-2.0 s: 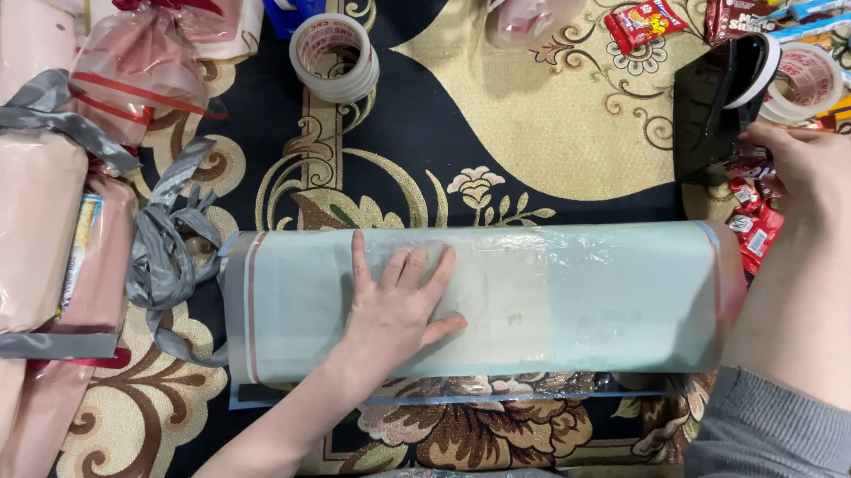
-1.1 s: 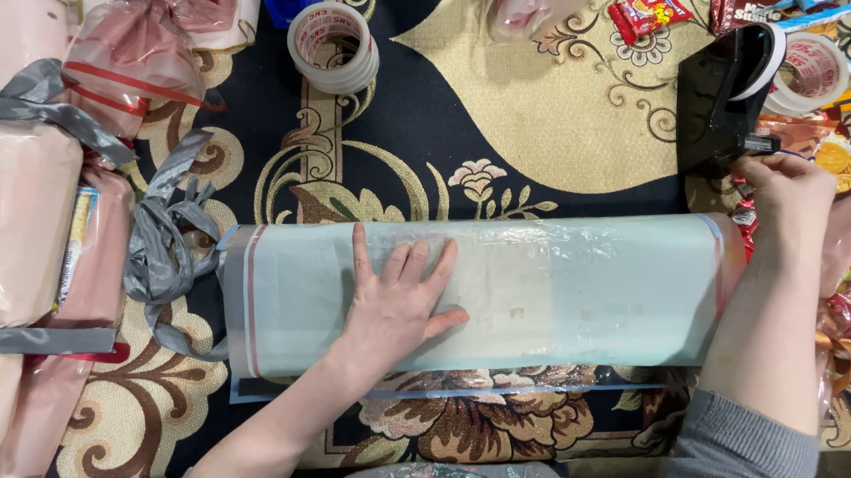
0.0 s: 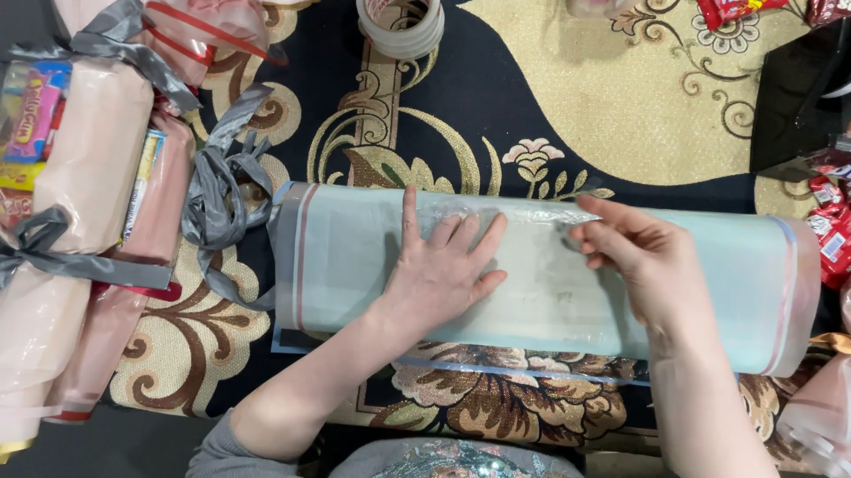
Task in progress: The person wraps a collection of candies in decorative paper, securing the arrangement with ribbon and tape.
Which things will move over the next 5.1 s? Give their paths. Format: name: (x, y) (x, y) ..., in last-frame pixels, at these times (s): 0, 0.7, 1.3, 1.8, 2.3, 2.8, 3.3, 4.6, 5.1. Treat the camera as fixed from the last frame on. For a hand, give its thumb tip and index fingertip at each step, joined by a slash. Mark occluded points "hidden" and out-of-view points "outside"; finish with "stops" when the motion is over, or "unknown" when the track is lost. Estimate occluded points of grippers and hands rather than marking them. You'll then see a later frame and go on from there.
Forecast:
candy bundle in mint-blue wrapping paper: (539, 280) (539, 282) (542, 279) (527, 272) (516, 263) stops
left hand: (506, 272)/(501, 216) (488, 247)/(508, 222) (501, 228)/(523, 210) (499, 342)/(503, 336) (488, 337)/(486, 339) (491, 339)/(499, 333) (496, 323)/(507, 317) (489, 318)/(500, 319) (427, 319)/(420, 321)
right hand: (584, 229)/(580, 200) (560, 240)/(535, 231) (567, 243)/(540, 245) (526, 368)/(529, 353) (526, 336)/(532, 333) (534, 330)/(529, 324) (533, 325)/(533, 317) stops

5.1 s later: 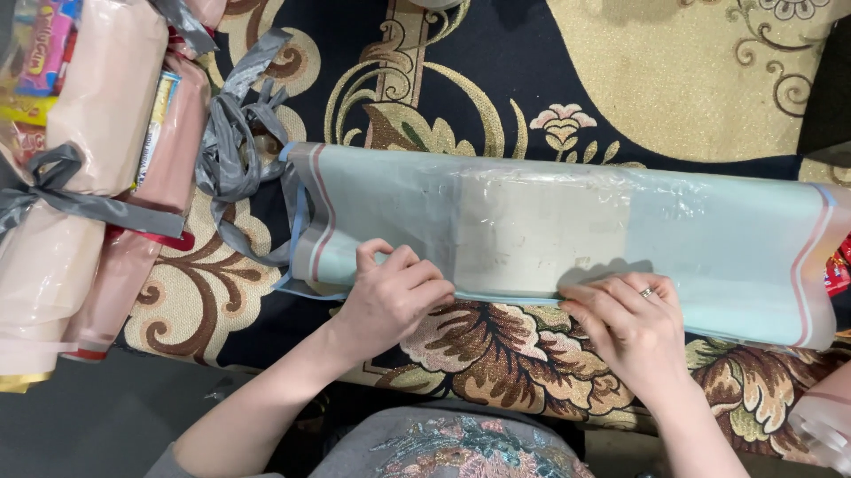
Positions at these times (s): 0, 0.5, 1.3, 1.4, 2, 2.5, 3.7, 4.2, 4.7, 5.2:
left hand: (453, 289)/(444, 290) (530, 308)/(547, 302) (544, 291)/(575, 296) (525, 287)/(570, 292) (521, 282)/(571, 290) (518, 280)/(571, 286) (527, 273)/(577, 268) (543, 285)/(578, 273) (543, 287)/(576, 274) (536, 286)/(576, 276)
right hand: (564, 299)/(567, 294) (561, 295)/(565, 297) (604, 291)/(626, 293) (729, 237)/(725, 239) outside outside (597, 301)/(604, 290) (594, 292)/(593, 290) (589, 295)/(597, 288) (579, 312)/(588, 286)

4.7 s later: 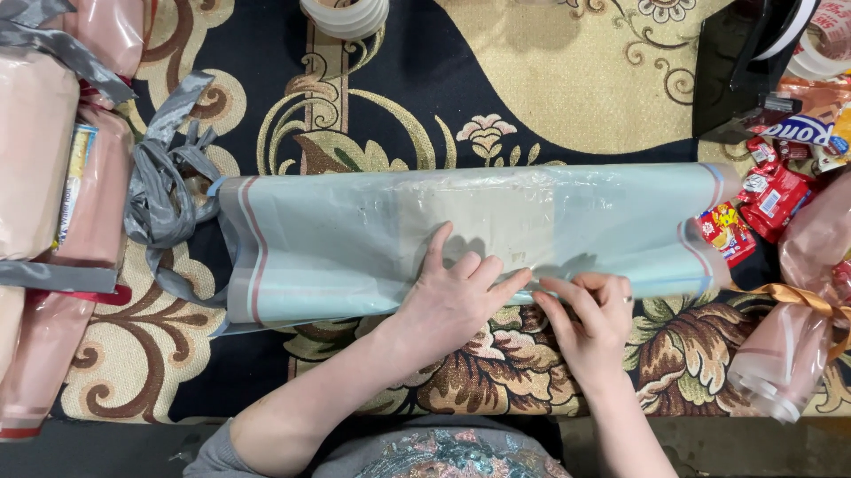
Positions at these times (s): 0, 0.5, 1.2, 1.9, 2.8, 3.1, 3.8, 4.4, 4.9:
left hand: (495, 287)/(524, 271) (489, 287)/(524, 273) (487, 286)/(523, 289) (480, 287)/(529, 282) (491, 289)/(516, 283) (488, 289)/(514, 285) (490, 292)/(530, 289) (492, 293)/(525, 286) (494, 292)/(526, 283)
right hand: (540, 289)/(545, 281) (532, 306)/(537, 280) (544, 286)/(540, 289) (586, 260)/(584, 262) (553, 290)/(545, 271) (553, 286)/(549, 261) (543, 269)/(549, 270) (576, 291)/(578, 290) (539, 280)/(556, 270)

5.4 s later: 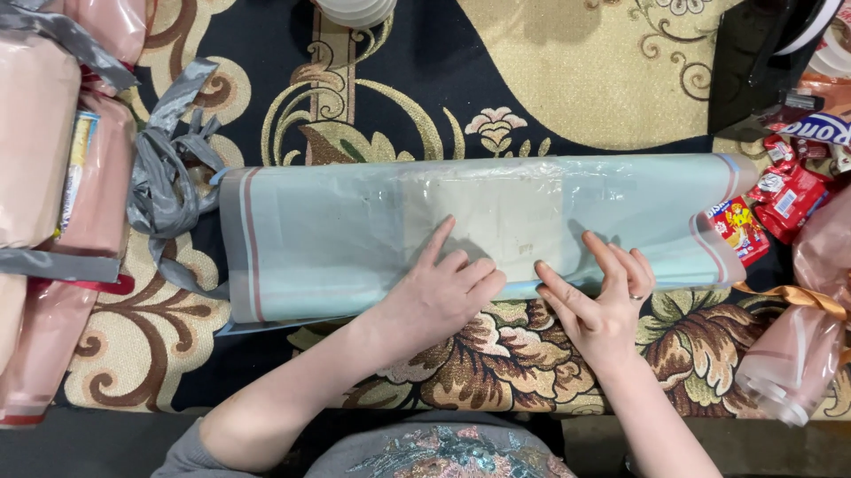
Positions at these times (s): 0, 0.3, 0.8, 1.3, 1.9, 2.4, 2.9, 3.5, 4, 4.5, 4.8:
candy bundle in mint-blue wrapping paper: (484, 228) (486, 229) (485, 229) (479, 229) (482, 225) (485, 227) (493, 228) (498, 221) stops
left hand: (487, 288)/(490, 281) (440, 300)/(419, 295) (426, 282)/(428, 282) (423, 281)/(424, 280) (425, 281)/(425, 279) (428, 284)/(428, 279) (431, 281)/(430, 277) (437, 256)/(437, 255) (441, 262)/(450, 257) (438, 264)/(448, 257) (438, 271)/(446, 258)
right hand: (542, 286)/(538, 269) (544, 283)/(538, 271) (536, 282)/(538, 270) (807, 137)/(803, 127) (810, 70)/(825, 76) (781, 120)/(779, 129) (718, 167)/(720, 179) (463, 282)/(470, 276) (462, 265)/(469, 270) (475, 294)/(465, 290) (474, 289)/(462, 272)

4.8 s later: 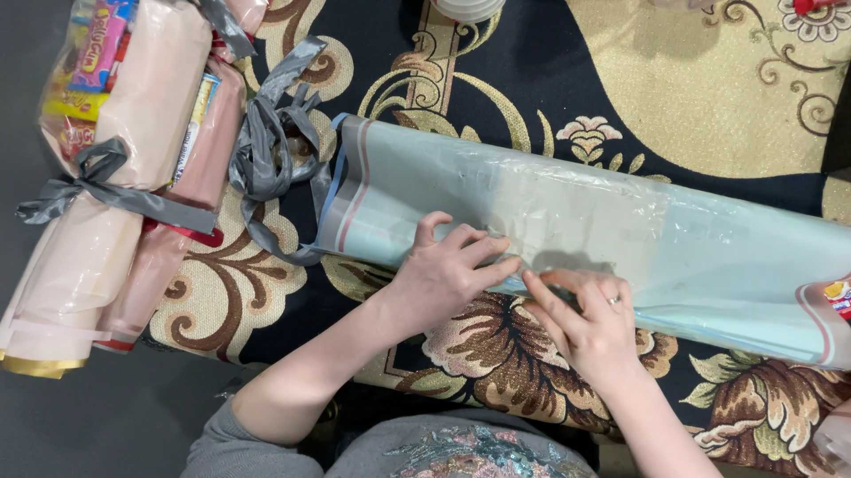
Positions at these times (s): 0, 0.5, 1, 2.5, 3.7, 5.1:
candy bundle in mint-blue wrapping paper: (577, 235) (571, 235) (570, 240) (573, 218) (662, 228) (692, 246)
long grey satin ribbon: (274, 149) (274, 149) (274, 149) (274, 149) (274, 149) (614, 176)
left hand: (501, 276)/(511, 264) (462, 261)/(459, 260) (477, 277)/(465, 275) (472, 284)/(492, 270) (617, 196)/(618, 161) (639, 110)/(701, 127)
right hand: (534, 300)/(525, 281) (532, 296)/(523, 278) (531, 299)/(521, 282) (536, 283)/(546, 222) (750, 238)/(727, 235) (567, 223)/(561, 215)

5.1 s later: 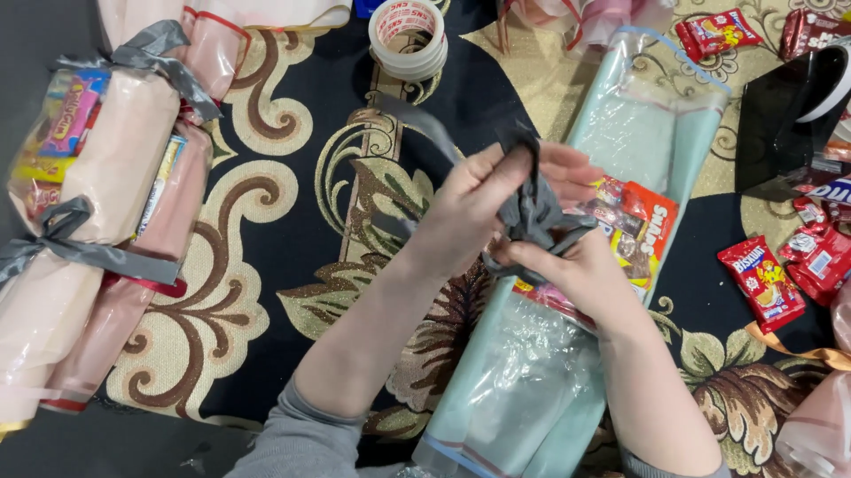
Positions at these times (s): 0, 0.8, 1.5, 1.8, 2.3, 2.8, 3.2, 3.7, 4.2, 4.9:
long grey satin ribbon: (529, 206) (507, 180) (611, 226) (630, 225) (621, 223) (616, 228) (613, 232) (612, 228) (610, 228) (600, 228)
left hand: (531, 152)/(583, 163) (345, 71)/(342, 74) (597, 212)/(602, 163) (624, 222)/(628, 221) (614, 219)/(613, 222) (608, 213)/(611, 221) (595, 220)/(589, 236) (601, 224)/(604, 230) (577, 215)/(585, 220) (573, 199)/(574, 214)

